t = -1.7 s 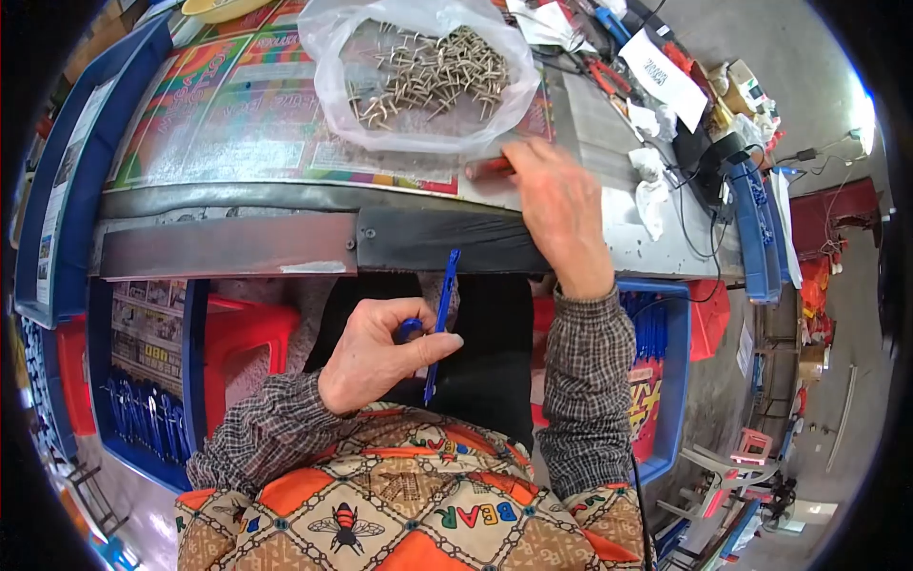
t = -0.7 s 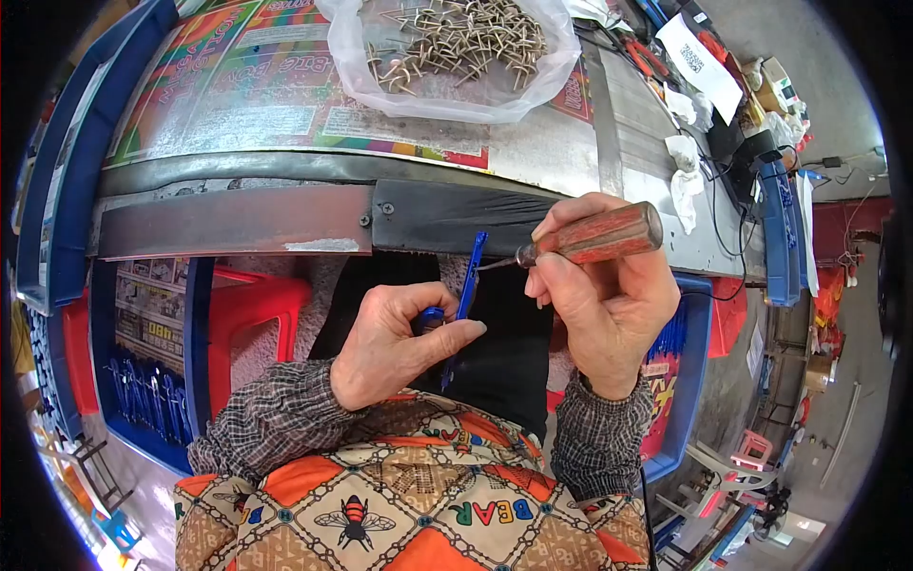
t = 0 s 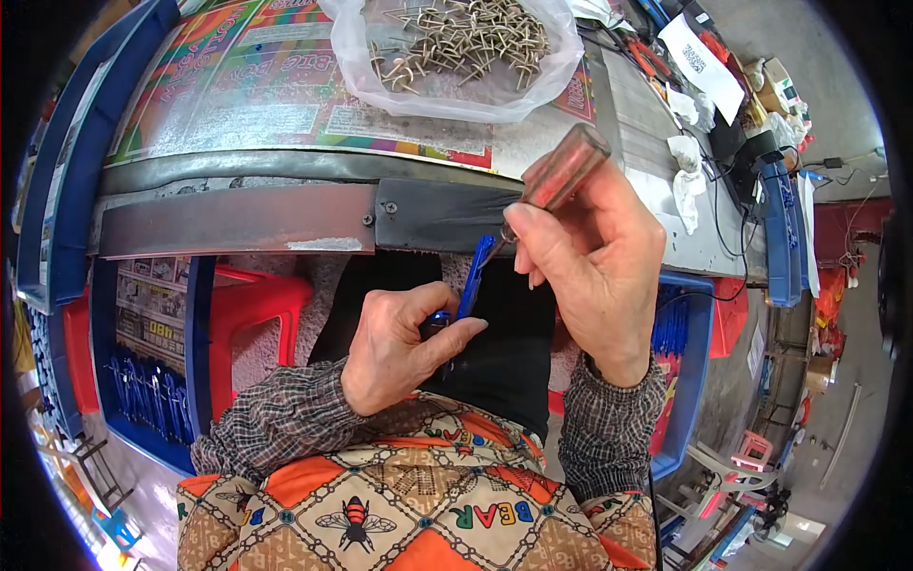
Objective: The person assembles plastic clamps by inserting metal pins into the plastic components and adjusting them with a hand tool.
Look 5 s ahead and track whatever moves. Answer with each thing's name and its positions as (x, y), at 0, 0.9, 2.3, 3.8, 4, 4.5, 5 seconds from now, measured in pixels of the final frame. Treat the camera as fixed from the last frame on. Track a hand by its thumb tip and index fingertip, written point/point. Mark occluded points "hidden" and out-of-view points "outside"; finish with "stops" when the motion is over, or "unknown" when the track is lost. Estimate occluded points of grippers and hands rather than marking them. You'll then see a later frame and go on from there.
red-handled screwdriver: (552, 183) (514, 345) (539, 148) (537, 136) stops
blue plastic compass leg with metal tip: (466, 303) (469, 296) (467, 304) (501, 367) (506, 370) (618, 343) (634, 356)
blue plastic compass leg: (439, 318) (438, 320) (436, 317) (472, 364) (476, 367) (475, 364) (489, 378)
left hand: (477, 324)/(454, 326) (477, 325)/(450, 323) (475, 322)/(457, 332) (521, 377)/(510, 399) (520, 380)/(511, 403) (508, 391)/(508, 379) (514, 393)/(517, 372)
right hand: (513, 211)/(535, 192) (485, 333)/(496, 287) (555, 152)/(552, 134) (523, 334)/(524, 307) (525, 338)/(529, 312) (575, 333)/(579, 316) (578, 364)/(574, 350)

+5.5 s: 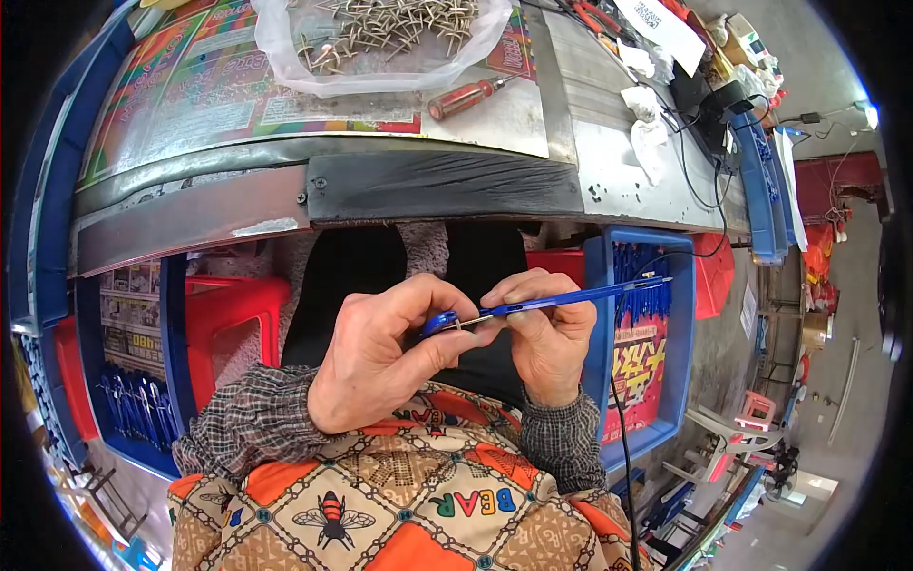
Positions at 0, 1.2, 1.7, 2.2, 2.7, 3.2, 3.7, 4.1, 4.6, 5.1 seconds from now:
blue plastic compass leg with metal tip: (575, 297) (573, 314) (571, 319) (563, 329) (551, 341) (528, 309) (509, 289) (490, 310) (489, 365) (500, 377)
blue plastic compass leg: (438, 324) (444, 329) (445, 331) (439, 334) (450, 335) (448, 335) (342, 330) (352, 343) hidden hidden
left hand: (464, 336)/(461, 317) (466, 344)/(466, 322) (467, 348)/(464, 324) (464, 353)/(464, 327) (474, 358)/(464, 332) (462, 358)/(470, 332) (443, 380)/(463, 355) (455, 398)/(466, 375) (475, 413)/(481, 395) (467, 407)/(471, 389)
right hand: (518, 312)/(508, 295) (498, 326)/(495, 311) (493, 330)/(492, 315) (485, 342)/(485, 321) (487, 336)/(489, 318) (482, 331)/(480, 322) (480, 347)/(491, 352) (479, 368)/(482, 332) (511, 387)/(503, 363) (493, 377)/(485, 368)

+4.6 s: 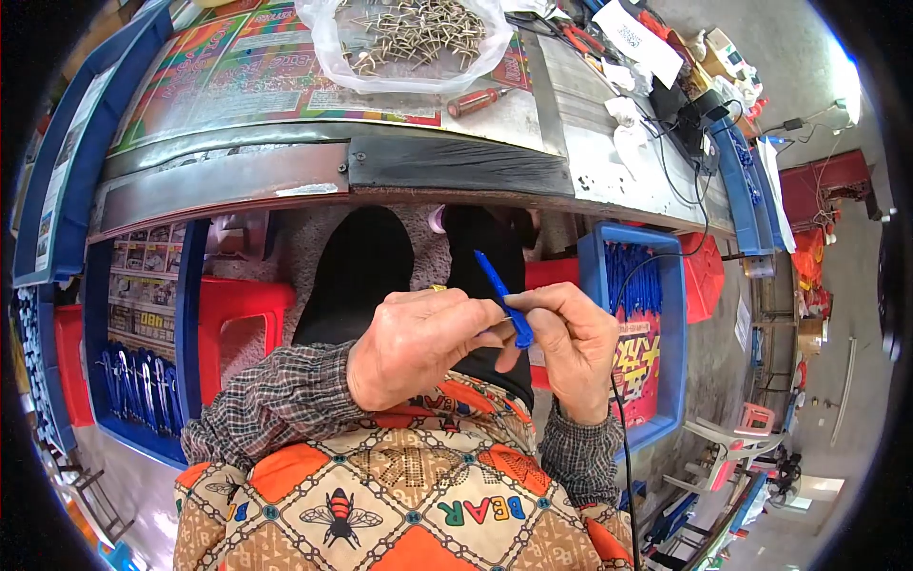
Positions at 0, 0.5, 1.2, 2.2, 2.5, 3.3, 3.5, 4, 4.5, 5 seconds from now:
blue plastic compass leg with metal tip: (504, 298) (514, 309) (507, 332) (549, 330) (529, 266) (507, 288) (503, 308) (509, 354) (508, 342) (534, 324)
blue plastic compass leg: hidden hidden hidden hidden (391, 304) (480, 332) (481, 337) (392, 299) (465, 316) (418, 310)
threaded metal pin with wheel: hidden hidden hidden hidden hidden (500, 330) (499, 331) (493, 321) (488, 311) (483, 312)
left hand: (493, 343)/(500, 318) (485, 339)/(491, 311) (491, 335)/(493, 306) (492, 335)/(498, 316) (483, 345)/(491, 323) (502, 349)/(502, 327) (501, 351)/(502, 329) (483, 346)/(494, 322) (487, 329)/(485, 307) (486, 340)/(489, 318)
right hand: (523, 317)/(516, 296) (508, 308)/(500, 301) (503, 294)/(514, 268) (507, 314)/(500, 296) (504, 311)/(504, 320) (525, 330)/(515, 299) (515, 329)/(510, 307) (501, 316)/(492, 328) (518, 322)/(513, 290) (502, 318)/(499, 305)

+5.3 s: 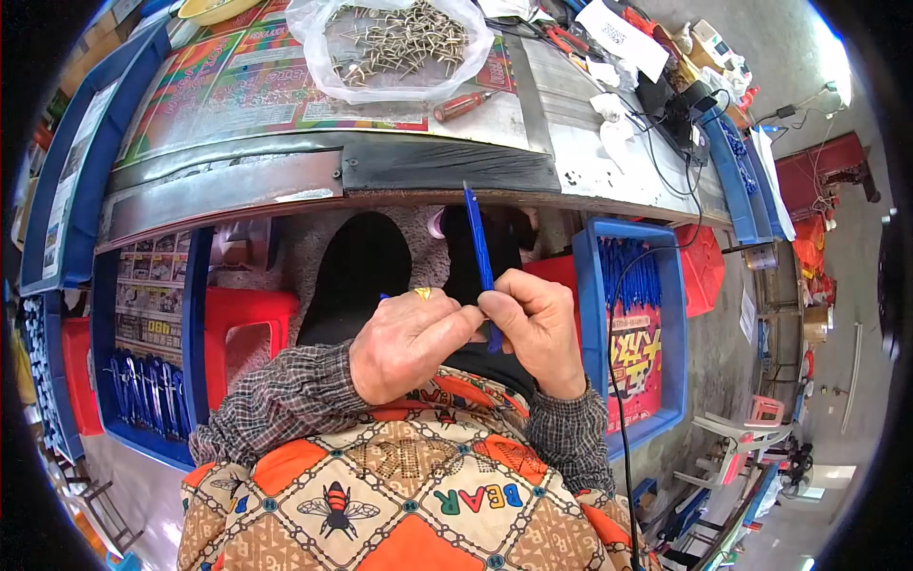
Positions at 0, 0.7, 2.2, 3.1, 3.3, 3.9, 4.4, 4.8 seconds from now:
blue plastic compass leg with metal tip: (484, 266) (474, 313) (478, 340) (494, 277) (473, 320) (472, 330) (461, 316) (458, 300)
blue plastic compass leg: (384, 298) (439, 312) (442, 328) (450, 341) (431, 321) (425, 311) (420, 305) (415, 296)
threaded metal pin with wheel: (467, 301) (460, 302) (463, 319) (471, 338) (454, 322) (445, 314) (442, 311) (443, 301)
left hand: (473, 339)/(480, 319) (460, 320)/(459, 299) (457, 330)/(464, 310) (471, 349)/(478, 328) (458, 337)/(460, 315) (450, 322)/(452, 304) (452, 324)/(450, 306) (442, 303)/(445, 299)
right hand: (481, 300)/(484, 303) (493, 315)/(460, 324) (510, 347)/(464, 351) (522, 339)/(476, 288) (491, 312)/(457, 294) (514, 381)/(464, 341) (462, 324)/(458, 295) (453, 320)/(462, 314)

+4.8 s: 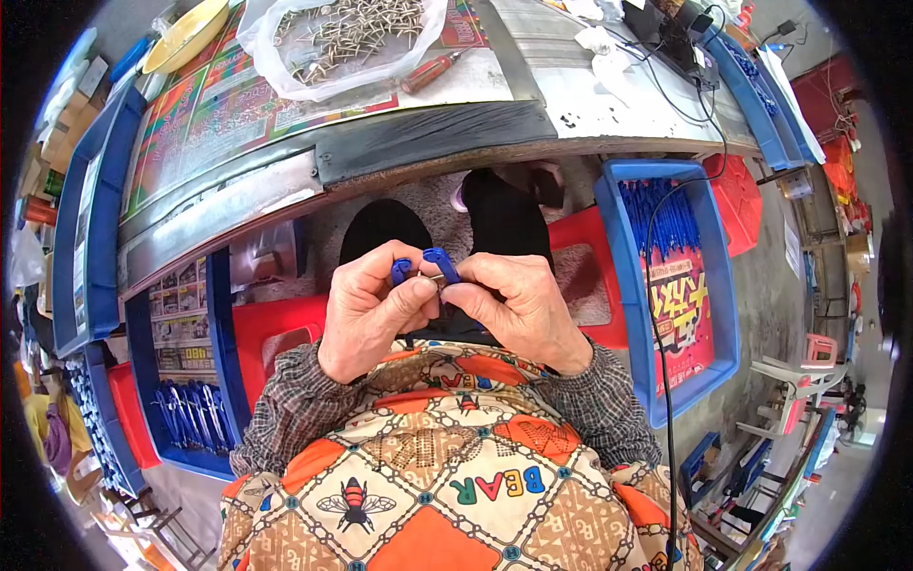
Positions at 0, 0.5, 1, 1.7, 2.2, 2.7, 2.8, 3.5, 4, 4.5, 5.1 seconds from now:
blue plastic compass leg with metal tip: (449, 274) (452, 283) (453, 281) (476, 275) (471, 268) (465, 255) (467, 252) (461, 226) (459, 201) (425, 154) (378, 120)
blue plastic compass leg: (401, 278) (401, 283) (400, 276) (414, 263) (413, 264) (418, 248) (419, 242) (412, 245) (429, 243) (434, 199) (392, 160)
threaded metal pin with wheel: (432, 278) (430, 276) (428, 272) (442, 248) (447, 238) (444, 239) (443, 238) (430, 228) (433, 214) (417, 178) (371, 142)
left hand: (430, 281)/(435, 276) (426, 277)/(432, 271) (428, 274)/(426, 269) (421, 277)/(432, 256) (426, 265)/(435, 242) (419, 258)/(424, 238) (414, 256)/(419, 235) (424, 255)/(413, 229) (406, 253)/(403, 215) (389, 217)/(397, 163) (364, 186)/(350, 159)
right hand: (446, 297)/(458, 288) (442, 295)/(461, 296) (442, 292)/(466, 296) (464, 263)/(466, 279) (465, 249)/(456, 265) (458, 246)/(448, 254) (462, 242)/(450, 253) (427, 293)/(438, 217) (447, 258)/(443, 201) (438, 213)/(428, 142) (407, 166)/(391, 104)

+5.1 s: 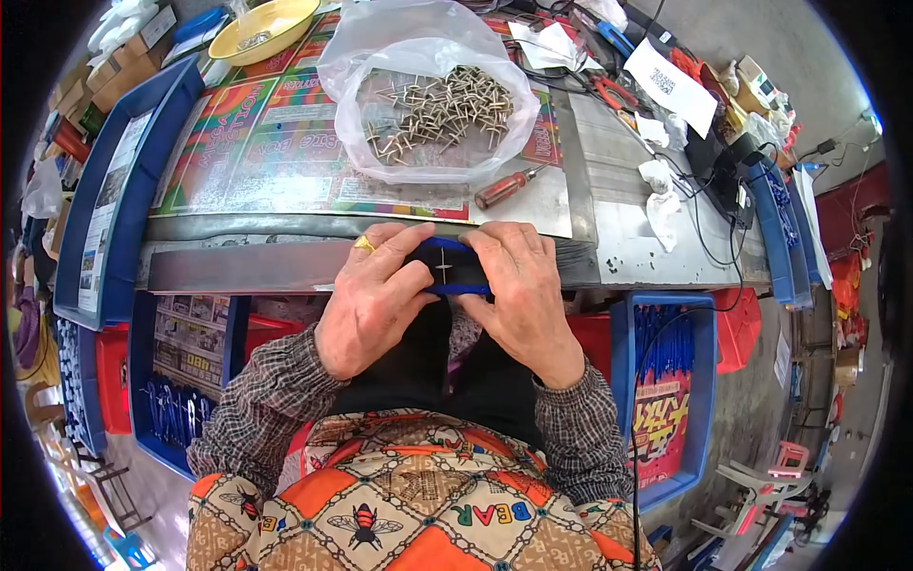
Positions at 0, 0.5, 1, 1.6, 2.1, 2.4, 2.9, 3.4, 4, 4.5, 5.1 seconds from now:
blue plastic compass leg with metal tip: (454, 244) (453, 244) (463, 249) (443, 249) (463, 248) (461, 251) (528, 243) (496, 240) (495, 244) (488, 241) (482, 238)
blue plastic compass leg: (458, 290) (463, 292) (475, 296) (456, 293) (471, 286) (463, 289) (457, 286) (495, 292) (504, 294) (500, 296) (496, 296)
threaded metal pin with wheel: (442, 266) (445, 268) (458, 272) (438, 271) (459, 268) (459, 270) (482, 283) (460, 269) (460, 271) (455, 270) (451, 269)
left hand: (424, 302)/(421, 281) (427, 306)/(420, 287) (443, 301)/(431, 286) (429, 300)/(413, 287) (447, 293)/(441, 280) (437, 289)/(437, 277) (442, 290)/(441, 280) (441, 291)/(437, 280) (444, 296)/(435, 284) stops
right hand: (468, 294)/(471, 236) (466, 303)/(472, 236) (477, 305)/(483, 243) (458, 303)/(460, 245) (475, 298)/(482, 245) (473, 300)/(494, 264) (503, 353)/(534, 288) outside unknown

